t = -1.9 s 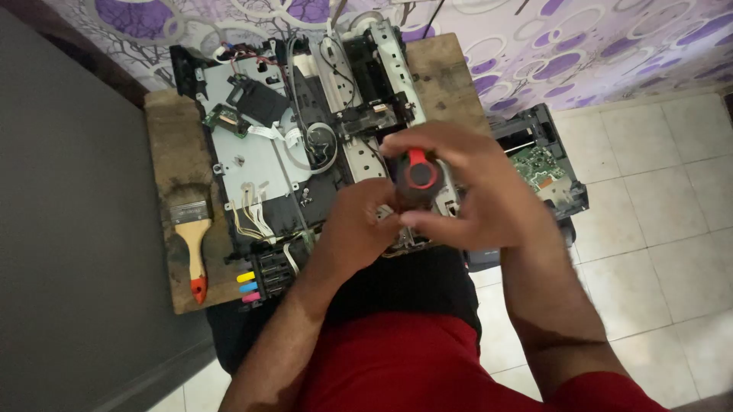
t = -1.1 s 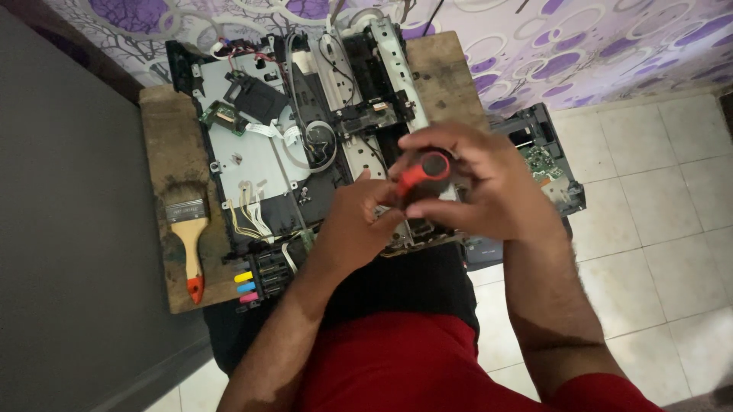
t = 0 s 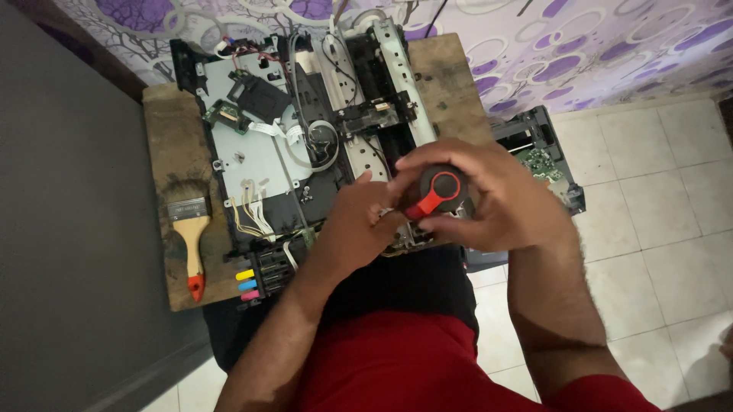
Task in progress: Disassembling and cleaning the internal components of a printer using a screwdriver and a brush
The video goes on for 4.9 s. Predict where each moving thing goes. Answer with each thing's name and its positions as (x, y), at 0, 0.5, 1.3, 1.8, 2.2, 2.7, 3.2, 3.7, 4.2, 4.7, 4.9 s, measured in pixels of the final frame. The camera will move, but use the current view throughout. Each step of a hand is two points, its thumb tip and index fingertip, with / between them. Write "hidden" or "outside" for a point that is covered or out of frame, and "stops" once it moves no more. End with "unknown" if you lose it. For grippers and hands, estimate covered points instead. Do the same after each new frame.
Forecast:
red and black screwdriver: (435, 192) (429, 184) (421, 181) (435, 170) (434, 187) (432, 165) (428, 183) (431, 173) (433, 170) (421, 167) (433, 166)
left hand: (398, 209)/(415, 211) (403, 214)/(405, 216) (397, 208)/(413, 199) (404, 201)/(390, 222) (398, 214)/(403, 211) (340, 194)/(352, 180) (403, 213)/(409, 205) (391, 217)/(378, 221) (404, 209)/(388, 217) (405, 207)/(388, 215) (403, 207)/(378, 217)
right hand: (416, 232)/(399, 168) (408, 232)/(398, 160) (397, 226)/(393, 185) (379, 205)/(427, 177) (398, 229)/(406, 183) (384, 198)/(420, 170) (401, 225)/(390, 186) (377, 214)/(417, 179) (384, 222)/(402, 176) (407, 222)/(410, 158) (382, 206)/(421, 151)

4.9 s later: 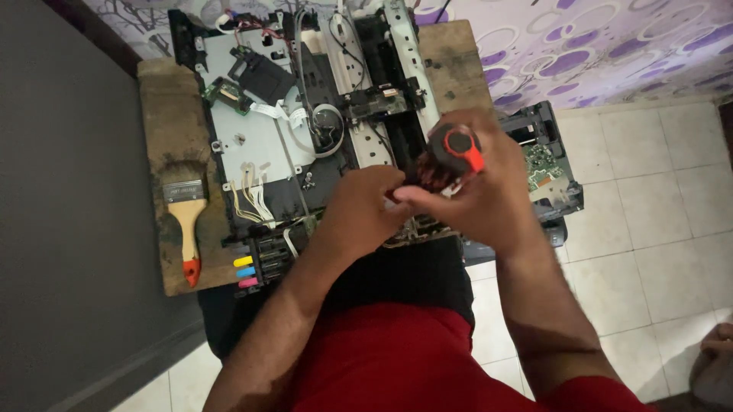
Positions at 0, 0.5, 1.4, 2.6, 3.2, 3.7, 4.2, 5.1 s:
red and black screwdriver: (447, 158) (442, 182) (543, 177) (555, 177) (485, 152) (514, 166) (530, 174) (511, 167)
left hand: (410, 199)/(384, 208) (404, 207)/(395, 211) (385, 212)/(396, 187) (424, 312)/(431, 278) (420, 281)/(426, 248) (316, 219)/(321, 236) (291, 185)/(288, 178) (236, 192)/(246, 180)
right hand: (391, 197)/(435, 142) (400, 231)/(418, 174) (474, 209)/(500, 156) (495, 213)/(499, 176) (437, 190)/(445, 156) (482, 194)/(487, 160) (495, 201)/(499, 168) (483, 194)/(483, 161)

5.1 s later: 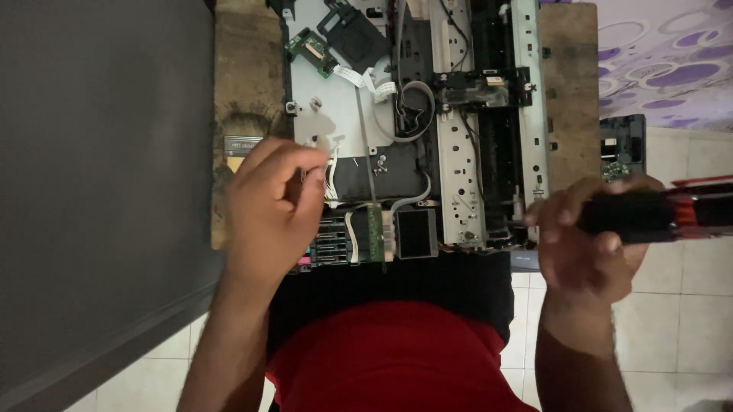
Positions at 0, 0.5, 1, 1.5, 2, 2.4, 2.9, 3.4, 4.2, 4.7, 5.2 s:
red and black screwdriver: (655, 214) (636, 173) (607, 178) (597, 188) (590, 211) (571, 231) (595, 227) (588, 238) (590, 211) (595, 193) (624, 205)
left hand: (313, 171)/(325, 159) (285, 187)/(292, 184) (295, 191)/(300, 185) (296, 189)/(302, 186) (296, 186)/(300, 186) (296, 185)/(301, 180) (295, 190)/(302, 185) (419, 224)/(438, 213) (514, 220)/(506, 209) (526, 214)/(509, 201) (512, 217)/(515, 214)
right hand: (606, 238)/(612, 196) (605, 211)/(563, 166) (573, 215)/(541, 178) (558, 220)/(535, 184) (521, 237)/(512, 204) (488, 255)/(508, 202) (489, 212)/(549, 200) (513, 240)/(543, 202) (517, 252)/(606, 173) (567, 260)/(542, 130) (580, 229)/(603, 126)

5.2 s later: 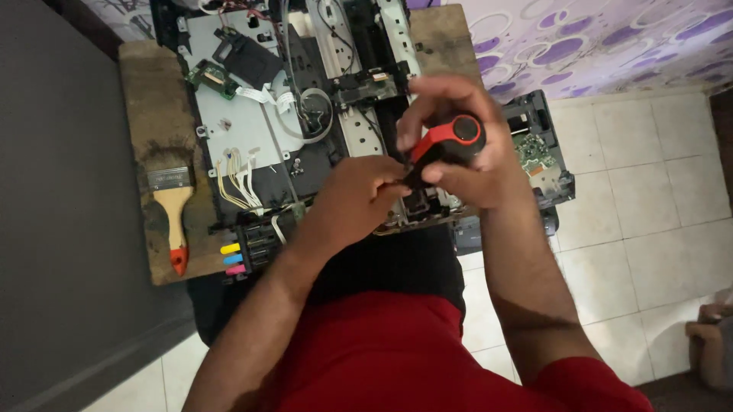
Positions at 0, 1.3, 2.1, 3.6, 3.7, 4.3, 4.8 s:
red and black screwdriver: (444, 145) (431, 145) (419, 150) (466, 166) (487, 172) (589, 180) (549, 193)
small silver screw: hidden hidden hidden hidden hidden (376, 192) (323, 211)
left hand: (405, 187)/(409, 185) (389, 190)/(376, 192) (392, 188)/(379, 190) (406, 180)/(382, 202) (397, 189)/(387, 199) (376, 187)/(370, 192) (314, 203)/(327, 202)
right hand: (420, 172)/(413, 89) (382, 195)/(440, 62) (380, 189)/(425, 57) (411, 201)/(402, 155) (427, 204)/(424, 157) (519, 200)/(538, 154) (507, 204)/(525, 168)

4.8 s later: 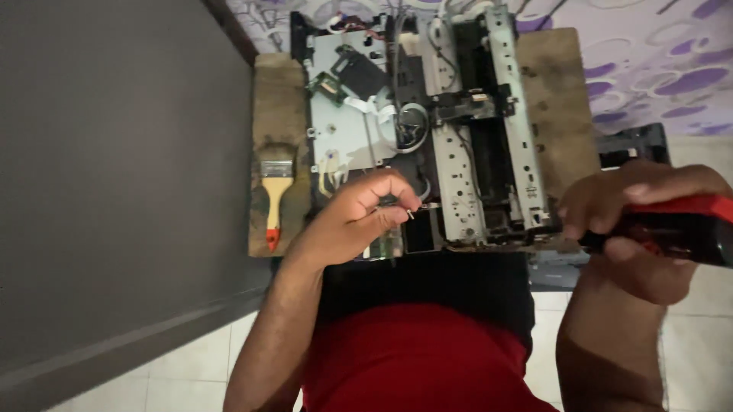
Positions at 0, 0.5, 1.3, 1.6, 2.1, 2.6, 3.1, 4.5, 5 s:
red and black screwdriver: (664, 231) (631, 230) (625, 230) (621, 228) (621, 230) (622, 230) (639, 231) (670, 219) (637, 206)
small silver screw: (410, 214) hidden hidden (358, 180) (360, 174) (360, 175) (355, 172) hidden (465, 236)
left hand: (404, 205)/(415, 206) (358, 174)/(363, 172) (358, 186)/(355, 166) (356, 185)/(359, 177) (357, 175)/(357, 174) (352, 174)/(354, 179) (349, 172)/(352, 168) (379, 180)/(377, 171) (466, 241)/(483, 218)
right hand: (608, 237)/(638, 200) (611, 243)/(626, 202) (606, 242)/(617, 200) (599, 245)/(613, 198) (599, 245)/(615, 199) (598, 246)/(613, 199) (616, 245)/(636, 203) (640, 226)/(670, 189) (598, 219)/(624, 181)

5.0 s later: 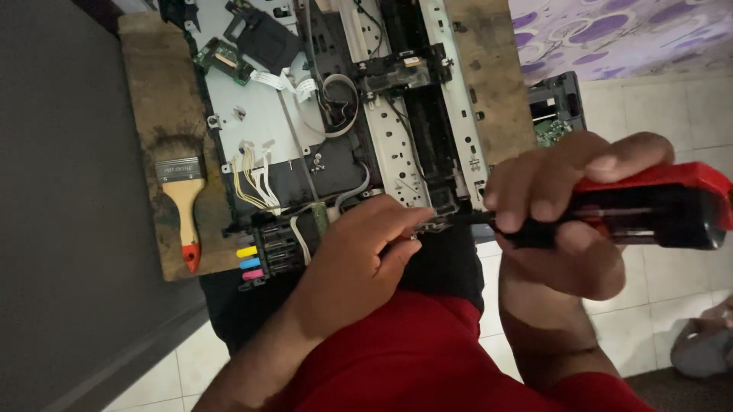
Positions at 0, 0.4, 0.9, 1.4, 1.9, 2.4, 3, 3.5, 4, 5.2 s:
red and black screwdriver: (613, 213) (602, 199) (643, 206) (626, 182) (605, 167) (598, 177) (512, 149) (498, 141) (481, 171) (487, 173)
small silver screw: (413, 237) (423, 233) (409, 227) (418, 218) hidden hidden hidden hidden hidden hidden
left hand: (416, 241)/(431, 213) (425, 233)/(430, 234) (403, 228)/(407, 225) (413, 219)/(419, 185) (418, 217)/(424, 175) (423, 217)/(427, 175) (395, 195)/(408, 138) (397, 194)/(407, 161) (405, 201)/(414, 181) (435, 198)/(455, 175)
right hand: (567, 227)/(597, 182) (555, 233)/(582, 149) (595, 236)/(563, 186) (596, 218)/(555, 172) (553, 204)/(518, 161) (534, 221)/(497, 171) (468, 201)/(438, 146) (456, 188)/(427, 144) (479, 226)/(421, 166) (471, 219)/(498, 103)

